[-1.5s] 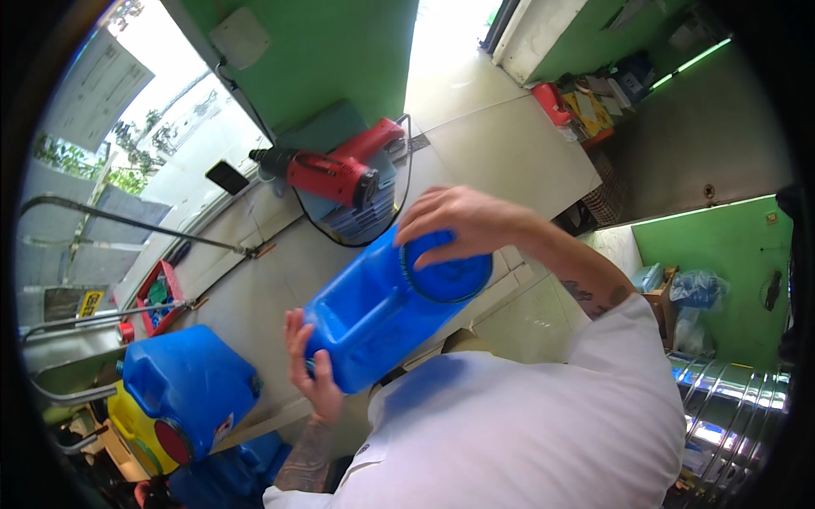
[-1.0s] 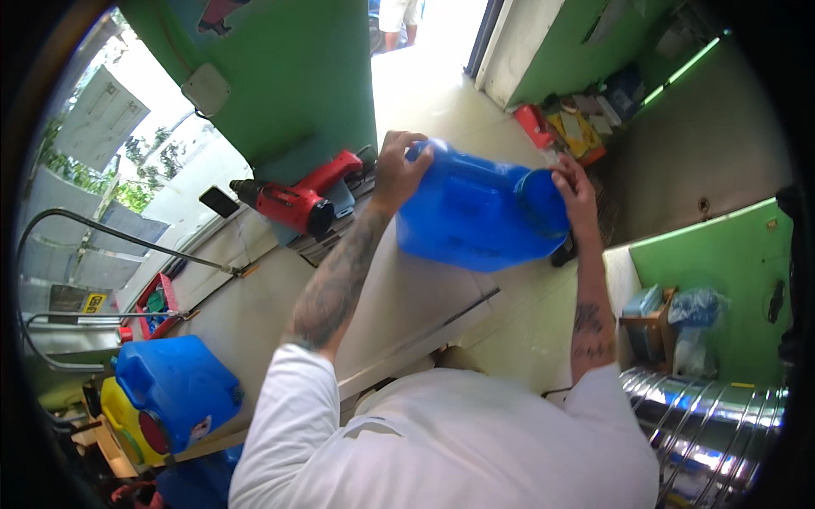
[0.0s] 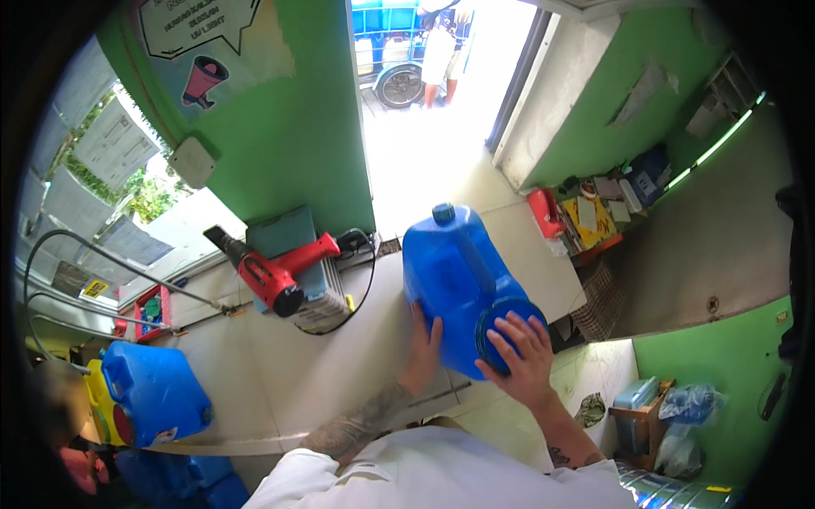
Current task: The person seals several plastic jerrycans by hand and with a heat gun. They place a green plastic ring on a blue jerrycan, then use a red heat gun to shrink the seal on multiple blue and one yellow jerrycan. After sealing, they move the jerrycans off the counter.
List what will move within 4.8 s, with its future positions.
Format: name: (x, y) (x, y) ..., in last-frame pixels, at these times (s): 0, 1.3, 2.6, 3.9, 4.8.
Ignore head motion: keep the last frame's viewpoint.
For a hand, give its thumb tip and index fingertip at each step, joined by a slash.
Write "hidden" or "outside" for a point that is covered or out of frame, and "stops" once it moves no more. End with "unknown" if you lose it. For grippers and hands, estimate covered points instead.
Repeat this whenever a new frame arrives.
blue jerrycan with blue lid: (465, 290) (472, 128) stops
blue jerrycan with red lid: (155, 394) (155, 394) (159, 384) (196, 394) (196, 395)
left hand: (430, 314)/(414, 296) (306, 431)/(292, 415) (134, 427)/(135, 403) (219, 432)/(180, 404) (220, 433)/(194, 408)
right hand: (485, 360)/(495, 335) (334, 412)/(330, 404) (121, 394)/(124, 391) (169, 405)/(162, 384) (166, 400)/(170, 384)

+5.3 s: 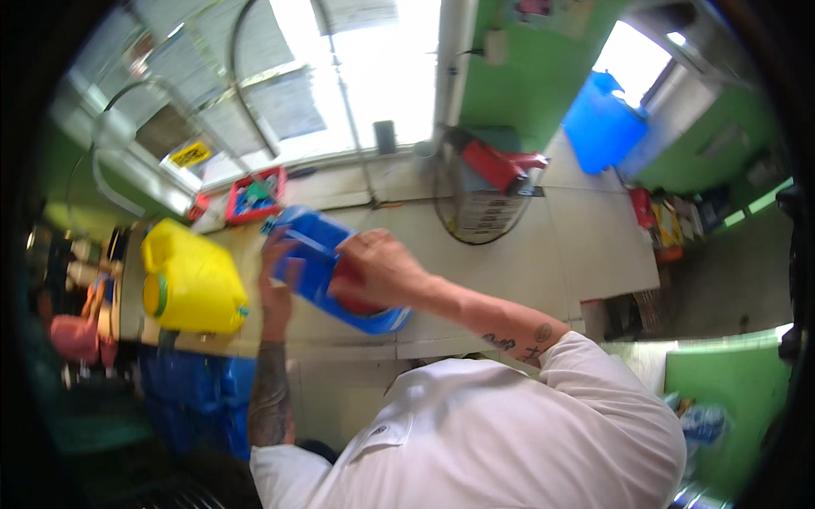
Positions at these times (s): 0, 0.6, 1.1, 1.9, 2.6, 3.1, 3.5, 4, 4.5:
blue jerrycan with red lid: (337, 270) (384, 268) (562, 231) (647, 191) (609, 108) (562, 82) (527, 69) (591, 68) (591, 68)
left hand: (303, 260)/(295, 237) (287, 257)/(297, 252) (494, 281)/(483, 263) (621, 130)/(615, 105) (589, 50)/(596, 30) (580, 42)/(587, 29) (582, 49)/(586, 36) (591, 48)/(591, 37) (584, 50)/(581, 38)
right hand: (335, 287)/(343, 250) (414, 327)/(384, 294) (584, 205)/(575, 215) (612, 255)/(646, 238) (595, 137)/(601, 128) (553, 92)/(550, 85) (502, 76)/(509, 68) (637, 116)/(642, 108) (621, 101)/(626, 93)

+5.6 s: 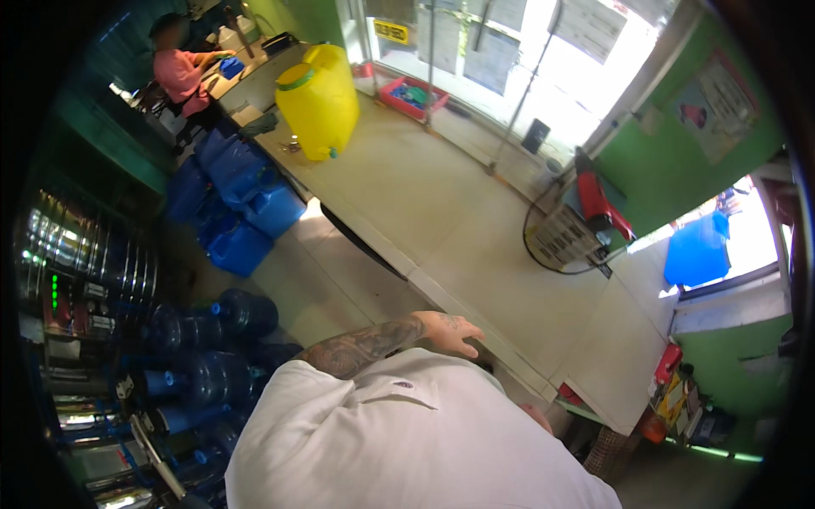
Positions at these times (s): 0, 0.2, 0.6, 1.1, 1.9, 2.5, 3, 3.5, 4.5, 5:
yellow jerrycan: (318, 102) (318, 102) (318, 102) (318, 102) (325, 87) (367, 114) (430, 153) (426, 156) (434, 151) (435, 156)
left hand: (475, 357)/(478, 339) (455, 306)/(460, 287) (371, 211)/(365, 191) (275, 91)/(273, 86) (291, 85)/(305, 83) (342, 119)/(348, 115) (428, 211)/(428, 163) (418, 219)/(444, 186) (429, 211)/(451, 170) (410, 217)/(436, 194)
right hand: (517, 408)/(514, 411) (508, 391)/(505, 395) (513, 341)/(510, 346) (329, 101)/(330, 83) (313, 69)/(315, 70) (367, 94)/(370, 95) (419, 136)/(420, 130) (437, 160)/(452, 156) (435, 156)/(441, 144) (424, 159)/(434, 150)

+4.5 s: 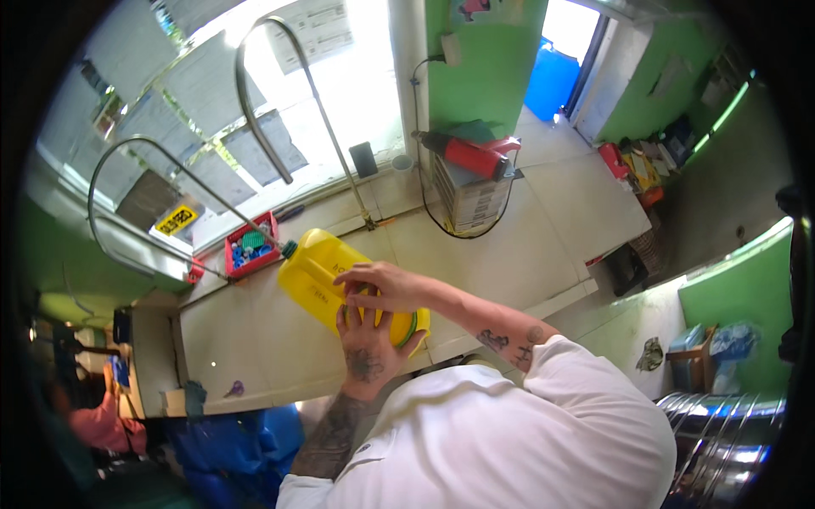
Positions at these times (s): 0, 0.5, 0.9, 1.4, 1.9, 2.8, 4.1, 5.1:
yellow jerrycan: (346, 286) (351, 289) (353, 296) (353, 296) (344, 292) (390, 294) (588, 165) (536, 100)
left hand: (409, 331)/(385, 289) (403, 350)/(395, 314) (325, 291)/(310, 253) (382, 348)/(360, 304) (393, 357)/(391, 327) (309, 321)/(310, 303) (573, 166)/(555, 152) (785, 226)/(775, 181)
right hand: (357, 294)/(346, 277) (357, 308)/(349, 289) (411, 271)/(410, 263) (383, 279)/(376, 253) (370, 310)/(366, 284) (465, 316)/(413, 283) (616, 177)/(623, 156) (517, 280)/(511, 278)

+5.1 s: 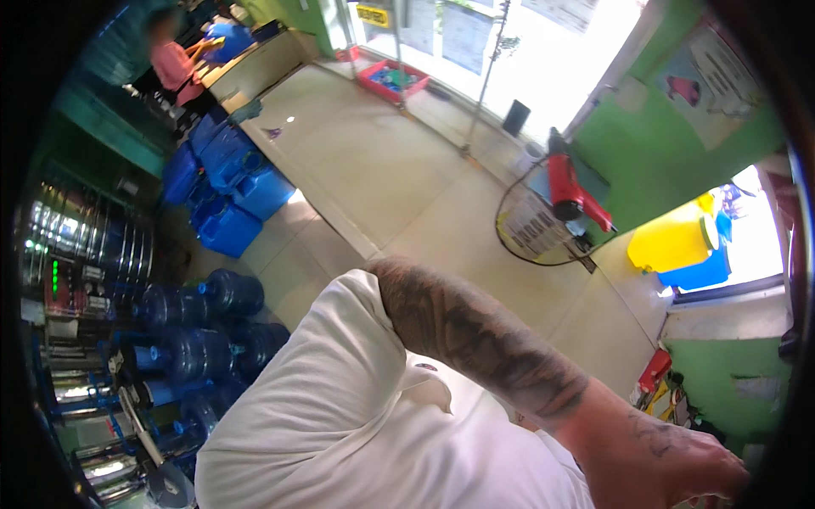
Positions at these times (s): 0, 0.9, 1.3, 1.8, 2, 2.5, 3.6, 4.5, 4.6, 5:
steel gooseneck faucet: (490, 64) (490, 64) (490, 64) (490, 64) (504, 15) (492, 22) (466, 10) (493, 46) stops
steel gooseneck faucet: (395, 38) (395, 38) (395, 38) (395, 38) outside outside outside (391, 11) stops
right hand: (486, 310)/(488, 305) (432, 301)/(454, 295) (473, 213)/(486, 211) (439, 7)/outside outside (446, 1)/(445, 12) outside/(446, 10) (493, 82)/(475, 77) (432, 106)/(426, 112) (333, 76)/(333, 80)

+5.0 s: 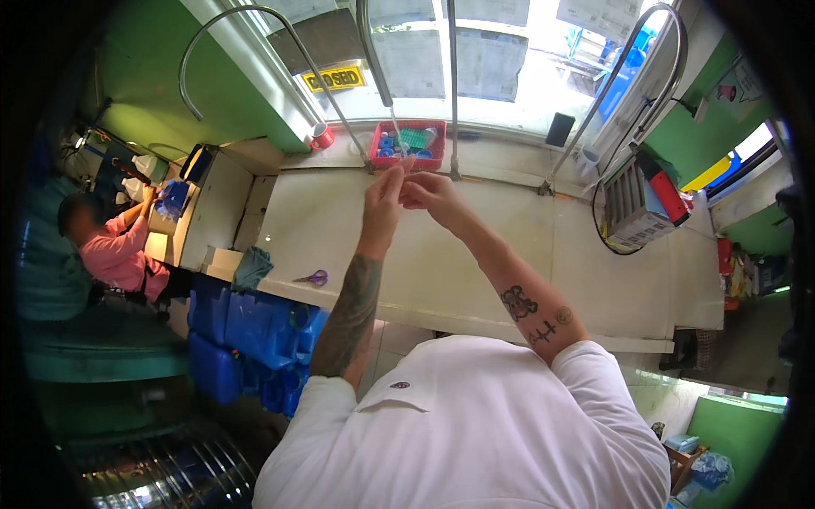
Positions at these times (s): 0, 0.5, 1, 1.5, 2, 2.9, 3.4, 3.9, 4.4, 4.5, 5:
left hand: (395, 175)/(411, 165) (351, 321)/(351, 319) (404, 273)/(406, 268) (375, 309)/(365, 298) (409, 305)/(393, 291) (402, 304)/(388, 290) (397, 324)/(378, 313) (442, 344)/(428, 337) (435, 325)/(422, 314) (432, 325)/(420, 312) (420, 328)/(408, 314)
right hand: (411, 186)/(401, 188) (555, 303)/(555, 305) (586, 188)/(571, 183) (558, 357)/(555, 359) (552, 329)/(554, 329) (558, 347)/(572, 339) (582, 274)/(588, 273) (556, 280)/(564, 267) (586, 313)/(587, 311) (582, 330)/(582, 330) (561, 356)/(576, 347)

